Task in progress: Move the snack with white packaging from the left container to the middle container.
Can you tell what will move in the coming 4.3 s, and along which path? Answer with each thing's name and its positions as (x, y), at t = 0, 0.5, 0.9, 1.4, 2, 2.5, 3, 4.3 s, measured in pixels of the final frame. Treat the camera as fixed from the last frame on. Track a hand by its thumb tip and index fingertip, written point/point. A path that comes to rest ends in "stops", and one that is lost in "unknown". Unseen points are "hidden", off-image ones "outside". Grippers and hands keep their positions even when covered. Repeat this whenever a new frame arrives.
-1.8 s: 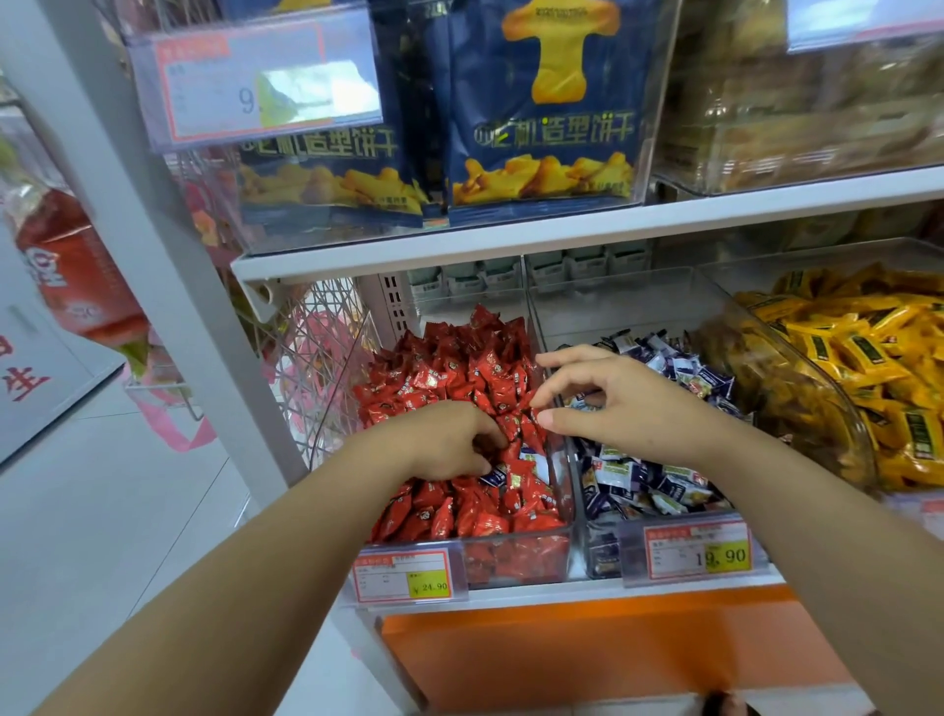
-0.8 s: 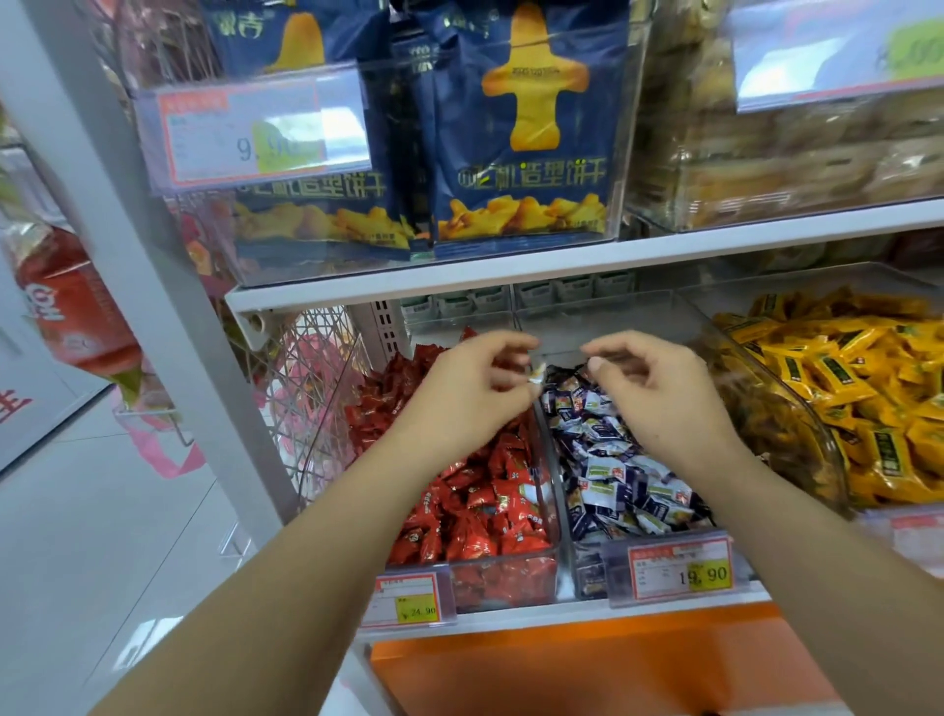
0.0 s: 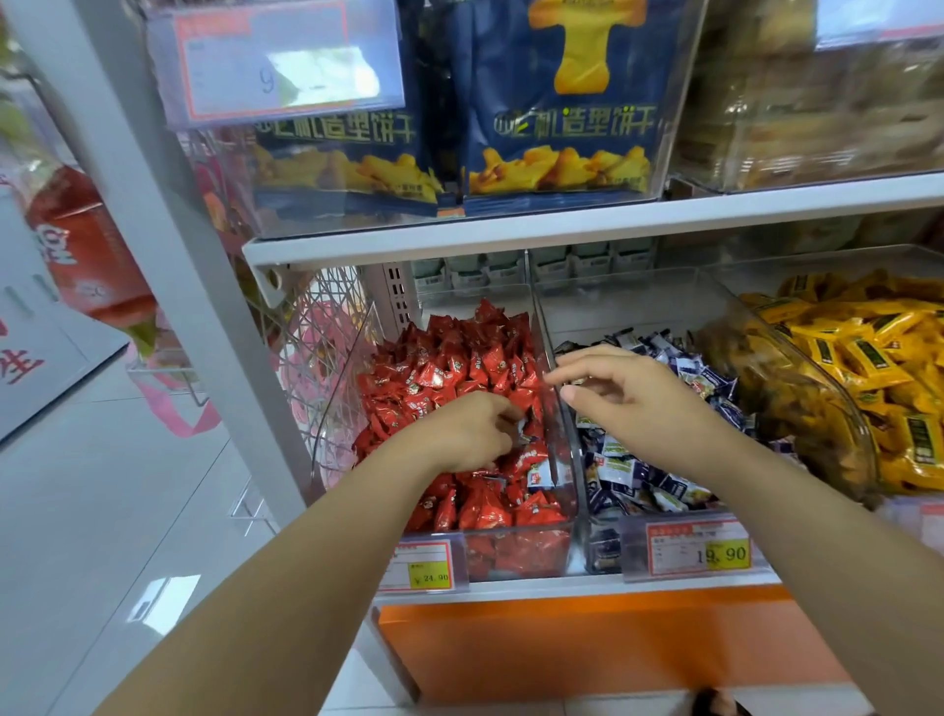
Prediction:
white and navy snack packet: (541, 474) (542, 461) (525, 412) hidden hidden hidden hidden hidden
left hand: (510, 440)/(523, 415) (546, 471)/(529, 420) (536, 435)/(535, 417) (543, 345)/(553, 334) (479, 436)/(502, 452) (500, 439)/(528, 405) (511, 442)/(524, 411) (480, 438)/(511, 414)
right hand: (560, 387)/(535, 383) (560, 388)/(534, 380) (561, 387)/(535, 375) (599, 345)/(577, 334) (555, 380)/(528, 371) (556, 381)/(528, 371) (555, 382)/(529, 369) (545, 410)/(525, 401)

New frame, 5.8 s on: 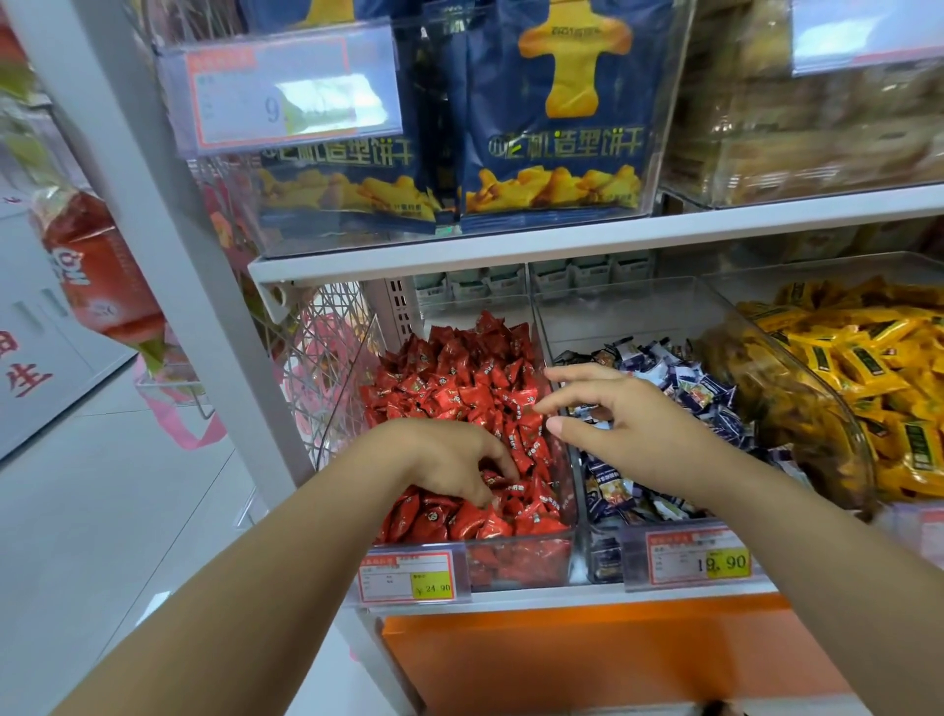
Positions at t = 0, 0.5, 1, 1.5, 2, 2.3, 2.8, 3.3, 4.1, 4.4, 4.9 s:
white and navy snack packet: hidden hidden (504, 422) (598, 364) hidden hidden hidden hidden hidden hidden hidden
left hand: (498, 501)/(521, 472) (501, 510)/(524, 482) (503, 417)/(511, 400) (542, 392)/(553, 385) (540, 501)/(555, 510) (527, 459)/(547, 442) (519, 420)/(537, 401) (375, 432)/(410, 409) (321, 497)/(352, 483) (319, 497)/(351, 485) (310, 509)/(345, 495)
right hand: (541, 420)/(524, 416) (542, 420)/(524, 416) (541, 419)/(521, 401) (601, 361)/(598, 344) (560, 423)/(538, 417) (562, 425)/(538, 417) (561, 427)/(536, 417) (537, 413)/(506, 410) (407, 488)/(384, 476) (450, 449)/(431, 445) (395, 540)/(382, 571)

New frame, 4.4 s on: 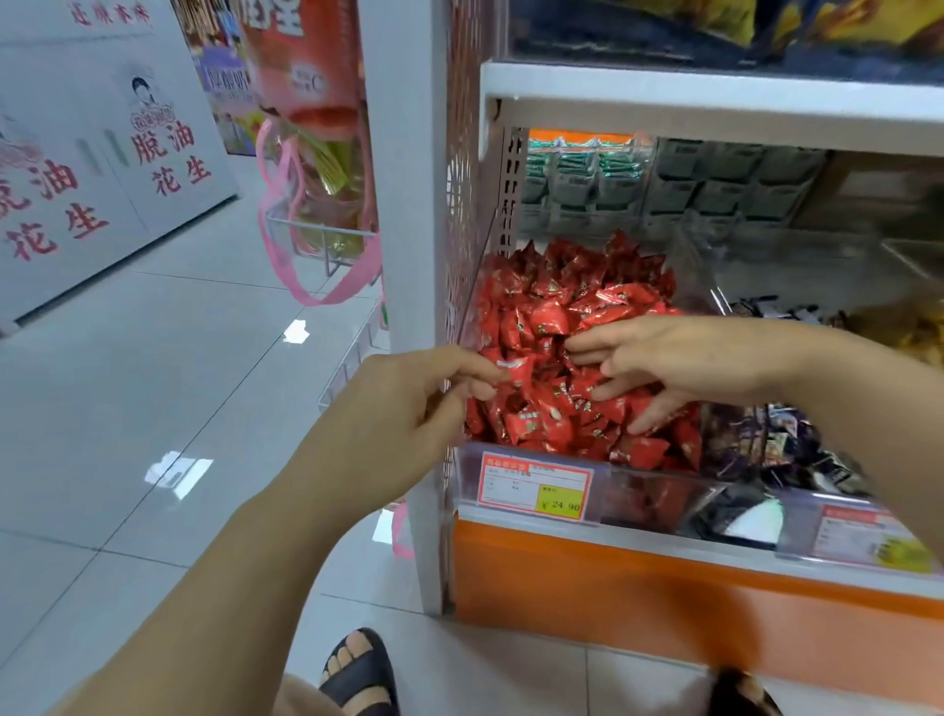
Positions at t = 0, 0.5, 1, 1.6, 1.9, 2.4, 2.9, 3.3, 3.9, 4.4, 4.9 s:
left hand: (462, 384)/(518, 375) (450, 395)/(494, 387) stops
right hand: (585, 369)/(555, 362) (523, 449)/(499, 477) (536, 391)/(499, 356) (576, 387)/(544, 386) (599, 393)/(570, 405) (528, 414)/(502, 385) (561, 357)/(539, 336) (545, 385)/(505, 343) (579, 356)/(555, 329) (561, 381)/(531, 347) (577, 413)/(564, 402)

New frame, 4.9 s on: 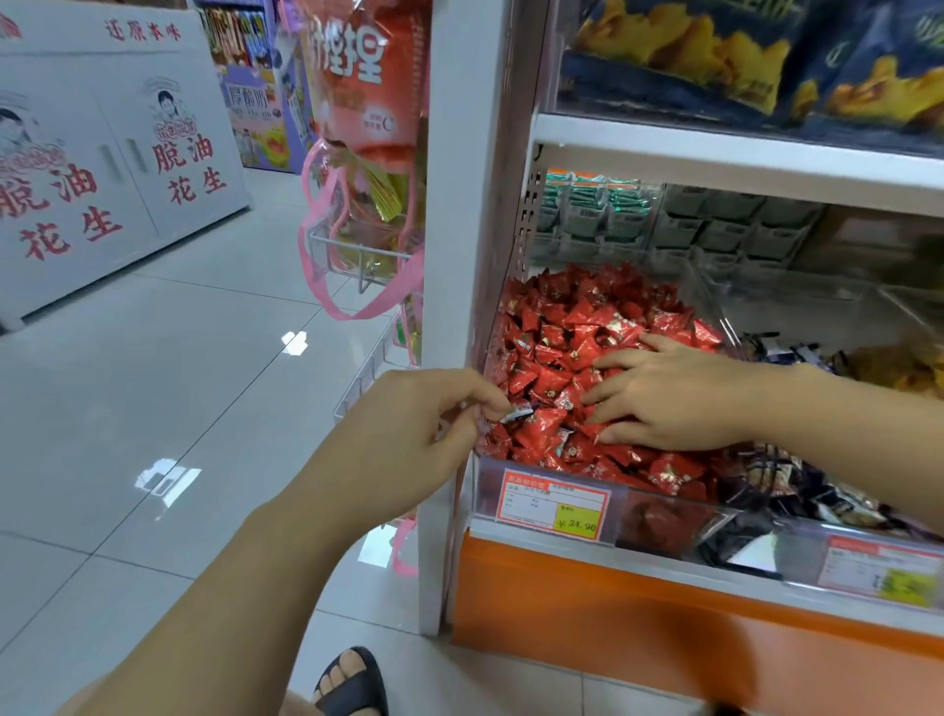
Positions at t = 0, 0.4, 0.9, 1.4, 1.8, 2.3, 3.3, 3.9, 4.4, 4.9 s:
white and navy snack packet: (516, 413) (516, 413) (516, 413) (516, 413) (516, 413) (535, 417) (659, 369) hidden hidden hidden
left hand: (474, 405)/(515, 406) (474, 406)/(516, 409) (473, 406)/(518, 409) (477, 404)/(518, 407) (476, 407)/(517, 408) (473, 405)/(516, 408) (624, 385)/(659, 334) (853, 337)/(890, 295) (629, 337)/(663, 316) (465, 379)/(502, 365)
right hand: (591, 436)/(576, 424) (554, 431)/(519, 395) (588, 421)/(567, 404) (541, 436)/(525, 397) (543, 450)/(523, 396) (531, 424)/(532, 400) (624, 368)/(632, 377) outside/(917, 341) (768, 354)/(730, 346) (537, 407)/(514, 392)

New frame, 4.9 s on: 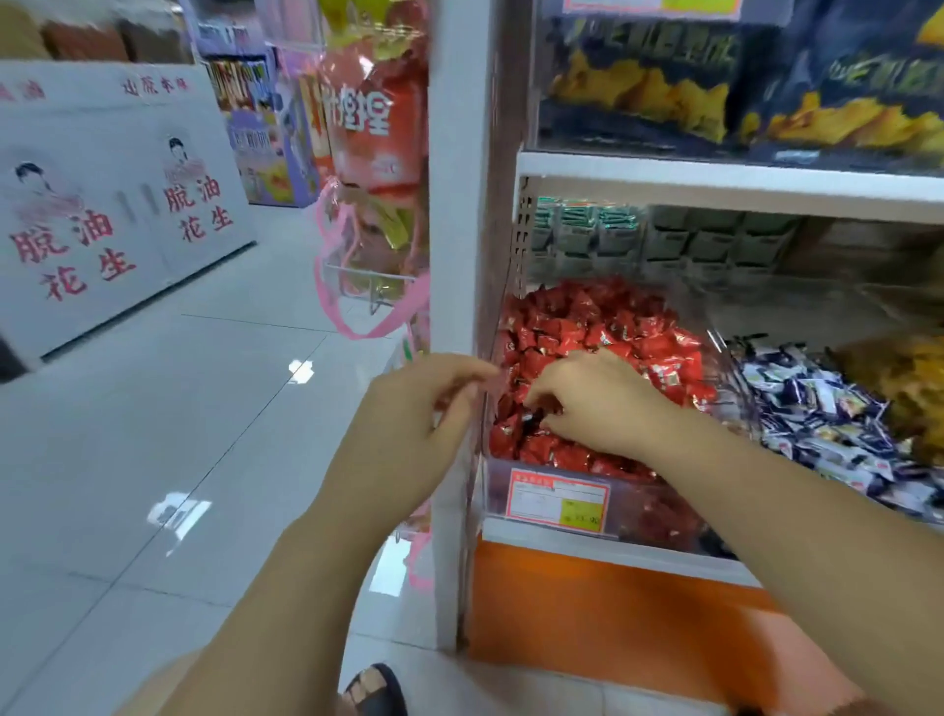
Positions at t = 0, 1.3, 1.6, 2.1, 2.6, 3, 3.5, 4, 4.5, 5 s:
white and navy snack packet: hidden hidden hidden (541, 455) (541, 455) (541, 442) (756, 349) hidden hidden hidden
left hand: (468, 385)/(501, 371) (486, 399)/(518, 390) (487, 395)/(514, 387) (485, 396)/(513, 385) (486, 395)/(515, 388) (486, 394)/(514, 386) (483, 406)/(520, 396) (472, 406)/(503, 399) (464, 398)/(495, 384) (467, 398)/(499, 390)
right hand: (537, 412)/(515, 399) (550, 443)/(516, 467) (552, 419)/(496, 409) (566, 413)/(535, 419) (541, 456)/(516, 447) (530, 443)/(532, 430) (752, 350)/(751, 327) (547, 406)/(518, 417) (530, 454)/(488, 432) (528, 462)/(492, 432)

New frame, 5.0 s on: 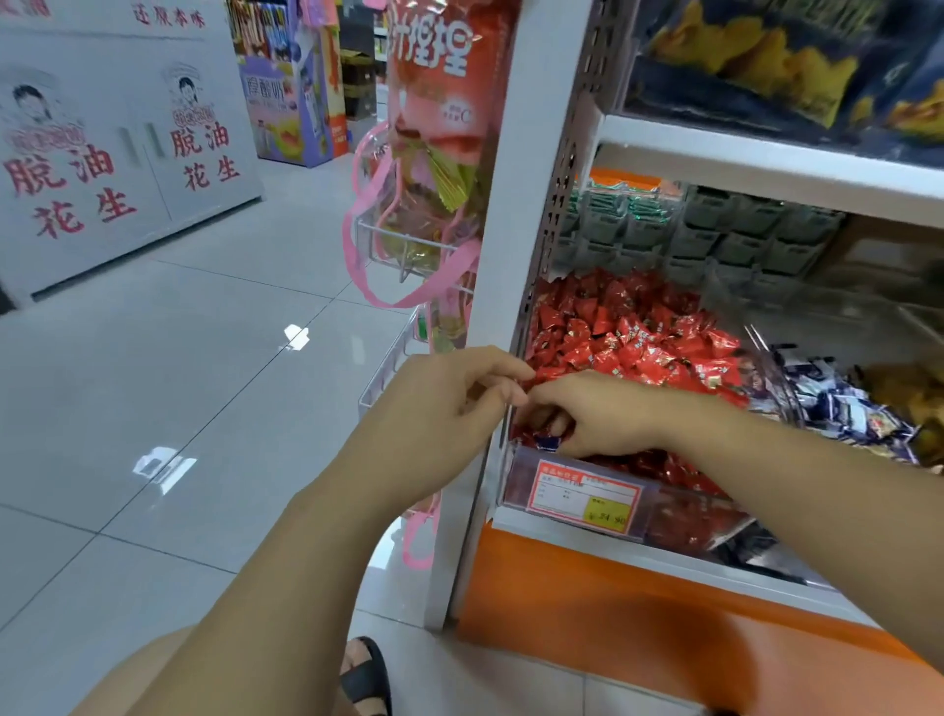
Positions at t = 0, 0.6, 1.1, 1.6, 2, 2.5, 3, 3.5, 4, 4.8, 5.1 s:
white and navy snack packet: (547, 441) (594, 422) (646, 400) hidden hidden hidden hidden hidden hidden hidden hidden
left hand: (506, 381)/(541, 376) (516, 377)/(552, 375) (511, 383)/(553, 376) (523, 391)/(564, 384) (515, 396)/(554, 391) (517, 388)/(552, 380) (508, 395)/(547, 383) (516, 393)/(549, 384) (520, 385)/(557, 378) (651, 459)/(643, 467) (661, 415)/(646, 426)
right hand: (550, 452)/(514, 418) (516, 444)/(504, 444) (641, 366)/(652, 375) (846, 380)/(839, 360) (551, 416)/(538, 454) (512, 436)/(513, 469) (500, 431)/(494, 442) (568, 464)/(538, 446) (596, 402)/(570, 369) (693, 388)/(670, 374) (692, 389)/(668, 377)

